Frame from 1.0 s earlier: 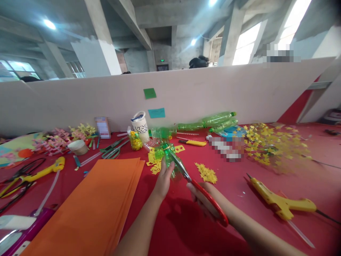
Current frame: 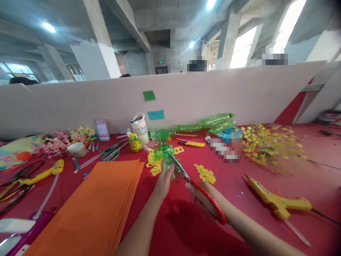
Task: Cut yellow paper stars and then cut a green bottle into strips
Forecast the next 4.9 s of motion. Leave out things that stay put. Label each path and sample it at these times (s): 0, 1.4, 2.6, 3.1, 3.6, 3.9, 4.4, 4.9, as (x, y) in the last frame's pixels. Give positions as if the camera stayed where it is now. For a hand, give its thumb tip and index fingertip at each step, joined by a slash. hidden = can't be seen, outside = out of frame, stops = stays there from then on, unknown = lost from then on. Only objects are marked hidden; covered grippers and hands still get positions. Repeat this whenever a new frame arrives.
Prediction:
red-handled scissors: (193, 183) (192, 190) (191, 190) stops
cut-off top of a green plastic bottle: (170, 161) (159, 163) (160, 163) (161, 163) (163, 163) (161, 163) (162, 162) (165, 162)
left hand: (172, 165)/(169, 159) (160, 158)/(160, 157) (158, 158)/(161, 156) (158, 158)/(161, 156) (163, 159)/(161, 153) (161, 159)/(160, 153) (161, 160)/(158, 154) (164, 161)/(159, 153)
right hand: (183, 184)/(195, 200) (182, 195)/(194, 206) (182, 191)/(193, 206) (181, 191)/(193, 208) (183, 187)/(191, 204) (182, 188)/(190, 206) (181, 188)/(191, 205) (181, 190)/(193, 205)

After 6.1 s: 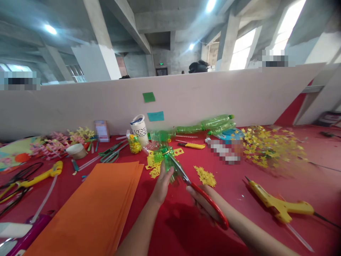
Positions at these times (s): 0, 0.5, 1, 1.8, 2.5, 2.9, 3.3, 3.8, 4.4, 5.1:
red-handled scissors: (193, 186) (193, 186) (193, 186) (194, 190) (192, 196) (193, 194) (191, 191) (191, 195) stops
cut-off top of a green plastic bottle: hidden hidden (169, 165) (153, 164) (155, 163) (157, 164) stops
right hand: (184, 187)/(195, 205) (185, 188)/(194, 204) (184, 189)/(195, 205) (186, 190)/(199, 195) (181, 205)/(199, 206) (182, 197)/(195, 208) (186, 194)/(192, 210) (182, 201)/(194, 211) (182, 196)/(193, 210) (181, 196)/(193, 211)

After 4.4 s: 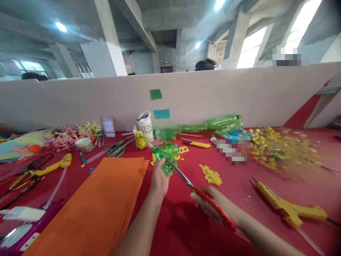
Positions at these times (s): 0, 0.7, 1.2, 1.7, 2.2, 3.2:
left hand: (165, 158)/(165, 157) (166, 158)/(164, 155) (165, 159)/(162, 154) (167, 160)/(165, 154) (173, 163)/(169, 153) (174, 165)/(168, 152)

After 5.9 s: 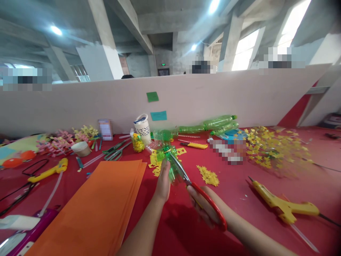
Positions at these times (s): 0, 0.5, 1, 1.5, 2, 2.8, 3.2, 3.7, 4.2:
red-handled scissors: (194, 186) (199, 194) (197, 191) (196, 191) (196, 191) stops
cut-off top of a green plastic bottle: (170, 164) (155, 162) (159, 163) (161, 164) stops
left hand: (167, 162)/(169, 157) (151, 157)/(155, 156) (160, 159)/(160, 158) (163, 159)/(163, 158) (163, 159)/(163, 158) (164, 160)/(163, 158) (163, 160)/(161, 158) (164, 160)/(163, 155) (160, 158)/(164, 156)
right hand: (187, 185)/(194, 206) (188, 201)/(205, 203) (188, 192)/(199, 208) (188, 192)/(198, 209) (187, 192)/(197, 208) (187, 191)/(198, 207) (186, 193)/(199, 208) (186, 192)/(197, 207) (185, 192)/(196, 207)

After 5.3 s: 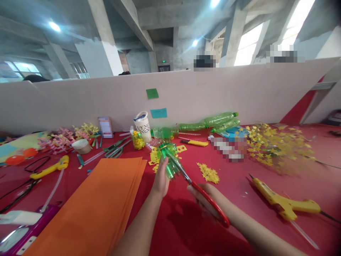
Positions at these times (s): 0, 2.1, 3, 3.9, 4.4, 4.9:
cut-off top of a green plastic bottle: (168, 162) hidden (158, 160) (161, 161) stops
right hand: (185, 186)/(197, 202) (187, 183)/(195, 200) (187, 193)/(198, 206) (188, 188)/(196, 206) stops

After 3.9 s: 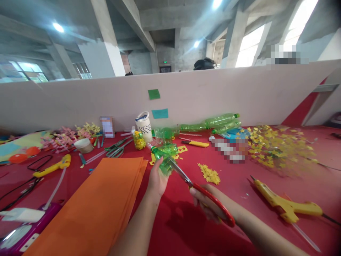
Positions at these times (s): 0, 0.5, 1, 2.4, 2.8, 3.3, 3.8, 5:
cut-off top of a green plastic bottle: (163, 161) (162, 161) (163, 161) (164, 161) (168, 162) (170, 161) stops
left hand: (163, 157)/(164, 156) (163, 157)/(164, 156) (164, 157)/(165, 156) (164, 156)/(168, 155) (167, 157)/(169, 154) (170, 159)/(168, 155) (172, 161)/(168, 154) (169, 161)/(167, 156)
right hand: (189, 188)/(197, 206) (188, 190)/(198, 207) (188, 189)/(198, 206) (186, 188)/(196, 204) (186, 187)/(198, 203) (188, 185)/(197, 201) (189, 182)/(197, 199) (189, 182)/(197, 202)

